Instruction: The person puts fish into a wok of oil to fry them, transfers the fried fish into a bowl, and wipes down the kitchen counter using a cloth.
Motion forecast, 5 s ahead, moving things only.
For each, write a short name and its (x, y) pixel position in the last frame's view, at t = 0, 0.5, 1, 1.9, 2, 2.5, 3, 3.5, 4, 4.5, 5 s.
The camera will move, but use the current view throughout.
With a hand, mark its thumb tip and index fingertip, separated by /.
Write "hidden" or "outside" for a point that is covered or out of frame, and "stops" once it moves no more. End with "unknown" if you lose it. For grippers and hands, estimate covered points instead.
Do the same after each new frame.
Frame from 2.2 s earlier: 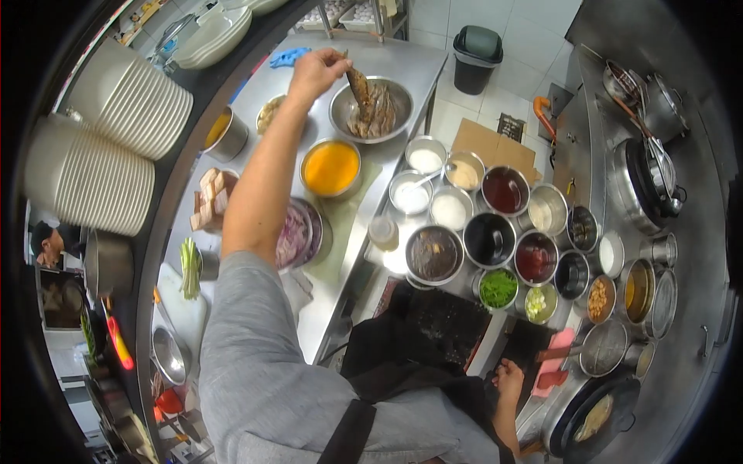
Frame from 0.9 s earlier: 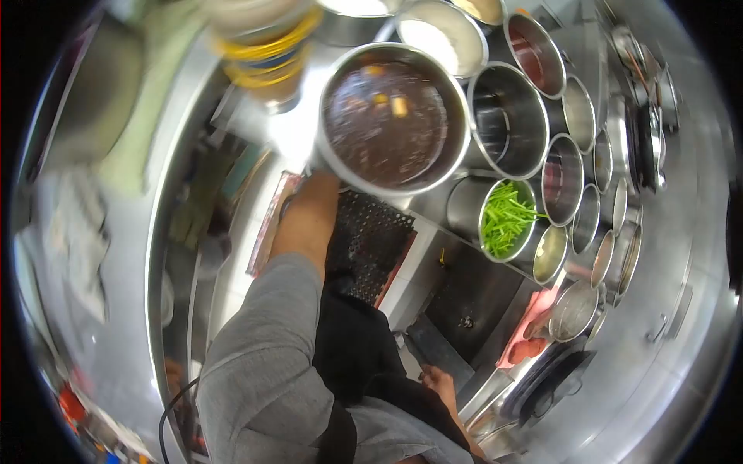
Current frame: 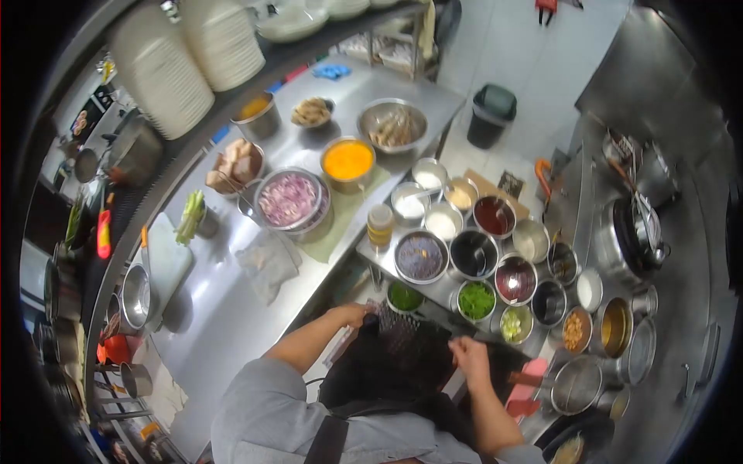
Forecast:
square white bowl: hidden outside outside (368, 134) (383, 142) (443, 166) (449, 186) (435, 155) (428, 151) (445, 152) (439, 152)
small fried fish: hidden hidden hidden hidden hidden hidden (396, 127) (399, 99) (428, 128) (443, 154) (436, 152)
small fried fish: hidden hidden hidden hidden hidden hidden hidden hidden hidden (403, 139) (395, 117)
left hand: (358, 323)/(376, 309) (364, 226)/(371, 222) (320, 200)/(329, 186) (352, 137)/(360, 141) (368, 146)/(372, 147) (409, 109)/(404, 108) (402, 108)/(397, 108) (403, 83)/(400, 86) (403, 151)/(414, 145) (411, 121)/(404, 120) (403, 105)/(400, 107)
right hand: (451, 346)/(453, 348) (366, 24)/(371, 13) outside (395, 176)/(394, 163) (407, 182)/(408, 168) (463, 195)/(459, 190) (470, 214)/(466, 210) (456, 179)/(450, 180) (446, 173)/(439, 173) (465, 175)/(459, 173) (457, 173)/(450, 172)

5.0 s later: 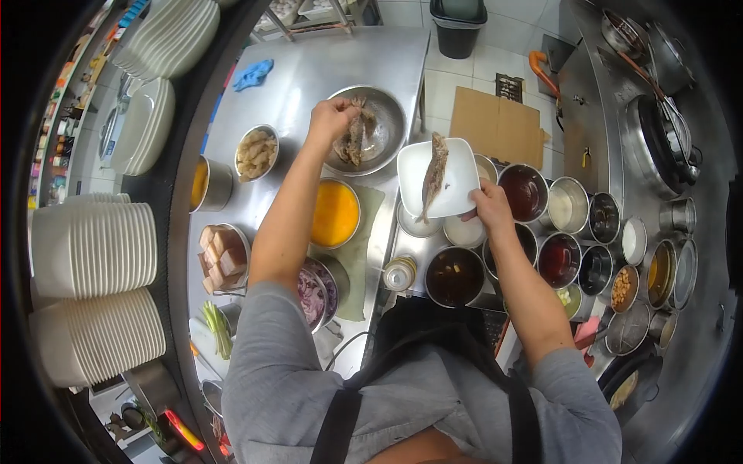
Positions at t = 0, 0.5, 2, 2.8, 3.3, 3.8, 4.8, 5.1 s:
square white bowl: (439, 179) (399, 188) (414, 356) (348, 323) (351, 323) hidden hidden hidden
small fried fish: (434, 173) (392, 176) (415, 353) (351, 324) (353, 323) hidden hidden hidden
small fried fish: (355, 133) (392, 187) (412, 360) (345, 323) (346, 322) hidden hidden hidden
left hand: (356, 111)/(354, 111) (363, 227)/(374, 214) (403, 367)/(402, 361) (350, 333)/(350, 328) (427, 385)/(418, 382) (415, 347)/(411, 337) (364, 369)/(359, 352) (349, 374)/(337, 357)
right hand: (471, 193)/(461, 188) (436, 198)/(425, 196) (499, 375)/(495, 375) (480, 362)/(481, 361) (487, 375)/(488, 374) (508, 395)/(511, 394) (451, 339)/(457, 347) (265, 194)/(271, 171)

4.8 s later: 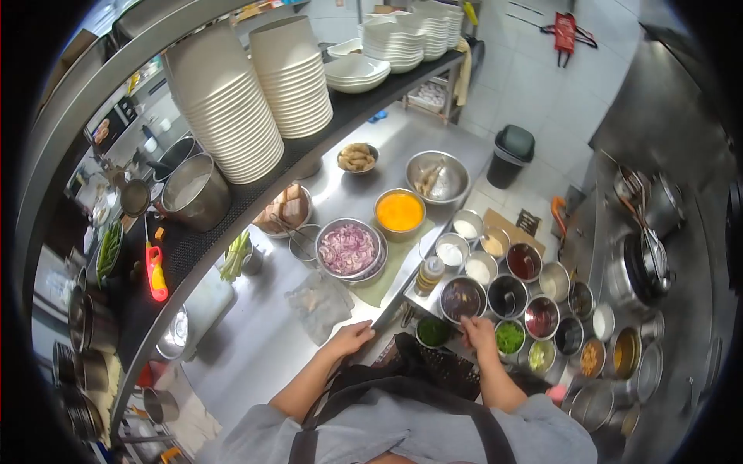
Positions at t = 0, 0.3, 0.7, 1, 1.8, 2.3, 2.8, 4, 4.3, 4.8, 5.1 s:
left hand: (373, 333)/(370, 322) (373, 315)/(363, 303) (343, 363)/(325, 358) (345, 360)/(328, 354) (348, 356)/(333, 349) (330, 311)/(309, 303) (322, 309)/(317, 309) (523, 451)/(534, 438) outside outside outside
right hand: (463, 317)/(464, 330) (453, 131)/(454, 129) (400, 32)/(405, 31) (400, 21)/(399, 13) (404, 58)/(397, 51) (409, 245)/(405, 244) (431, 385)/(433, 380) outside outside outside outside

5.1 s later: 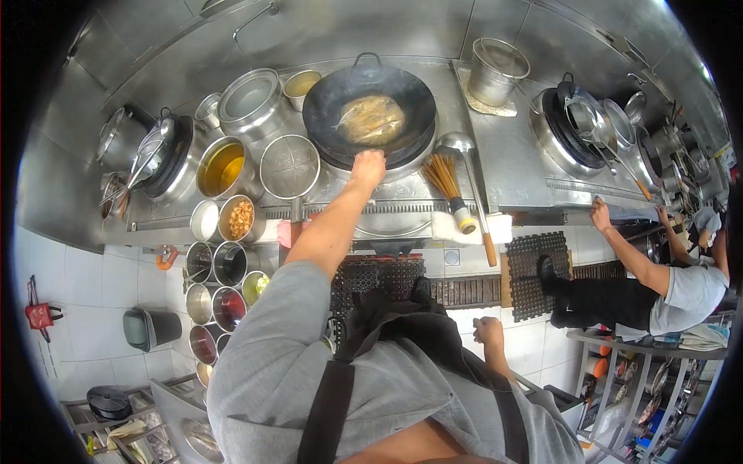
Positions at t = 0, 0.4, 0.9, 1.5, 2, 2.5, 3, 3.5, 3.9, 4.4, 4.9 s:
bamboo wok brush: (448, 191) (448, 191) (448, 191) (448, 191) (446, 188) (374, 197) (467, 189) (451, 212) (448, 209) stops
left hand: (378, 159)/(378, 160) (387, 158)/(383, 158) (390, 216)/(391, 202) (389, 247)/(387, 250) (361, 282)/(357, 277) (380, 375)/(376, 378) (369, 386)/(365, 385) (334, 426)/(327, 422) outside stops
right hand: (475, 320)/(475, 328) (479, 321)/(480, 329) (472, 315)/(474, 324) (487, 305)/(491, 313) (458, 224)/(463, 204) (414, 210)/(401, 190) (482, 207)/(479, 197) (414, 271)/(407, 260) (351, 356)/(343, 351) (394, 322)/(390, 317) (379, 343)/(376, 338)

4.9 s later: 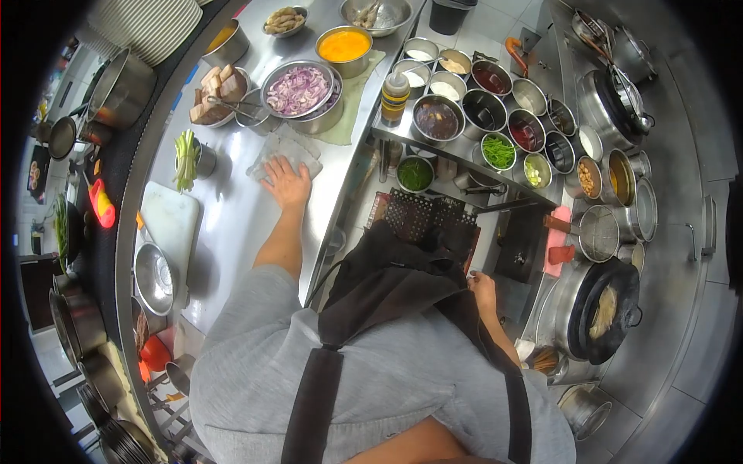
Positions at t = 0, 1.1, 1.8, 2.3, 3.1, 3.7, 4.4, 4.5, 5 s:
grey wiping cloth: (286, 159) hidden (319, 185) (321, 166) (274, 316) (257, 266) (230, 247) stops
right hand: (472, 278)/(473, 274) (477, 284)/(478, 278) (480, 257)/(481, 252) (482, 282)/(484, 280) (446, 206)/(447, 204) (408, 203)/(410, 200) (326, 244)/(332, 241) (305, 254)/(309, 250) (282, 370)/(282, 363)

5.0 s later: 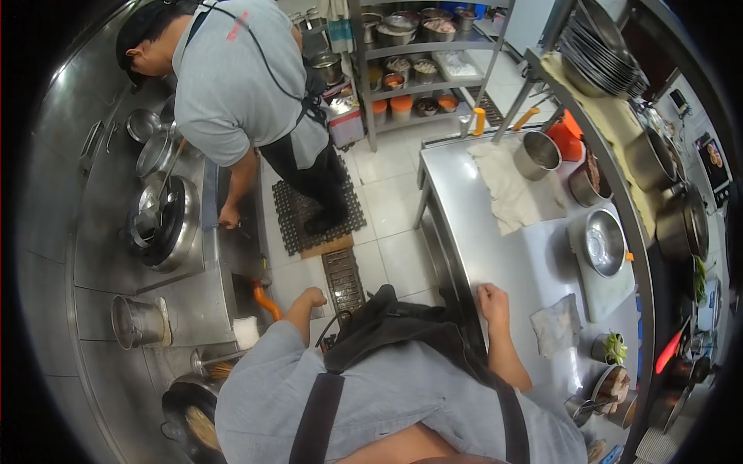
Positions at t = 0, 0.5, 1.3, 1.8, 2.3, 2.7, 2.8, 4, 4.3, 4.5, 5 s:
left hand: (324, 302)/(320, 299) (357, 206)/(355, 201) (369, 139)/(366, 142) (427, 82)/(428, 84) (466, 79)/(467, 82) (453, 73)/(451, 76) (459, 75)/(456, 77) (595, 132)/(594, 134) (613, 162)/(611, 163) (624, 180)/(622, 180) (646, 255)/(645, 261)
right hand: (481, 288)/(481, 289) (480, 199)/(477, 204) (523, 83)/(526, 86) (518, 89)/(520, 94) (501, 55)/(502, 61) (538, 53)/(538, 56) (543, 60)/(543, 63) (636, 158)/(635, 160) (641, 191)/(639, 194) (635, 195)/(633, 197) (632, 197)/(629, 198)

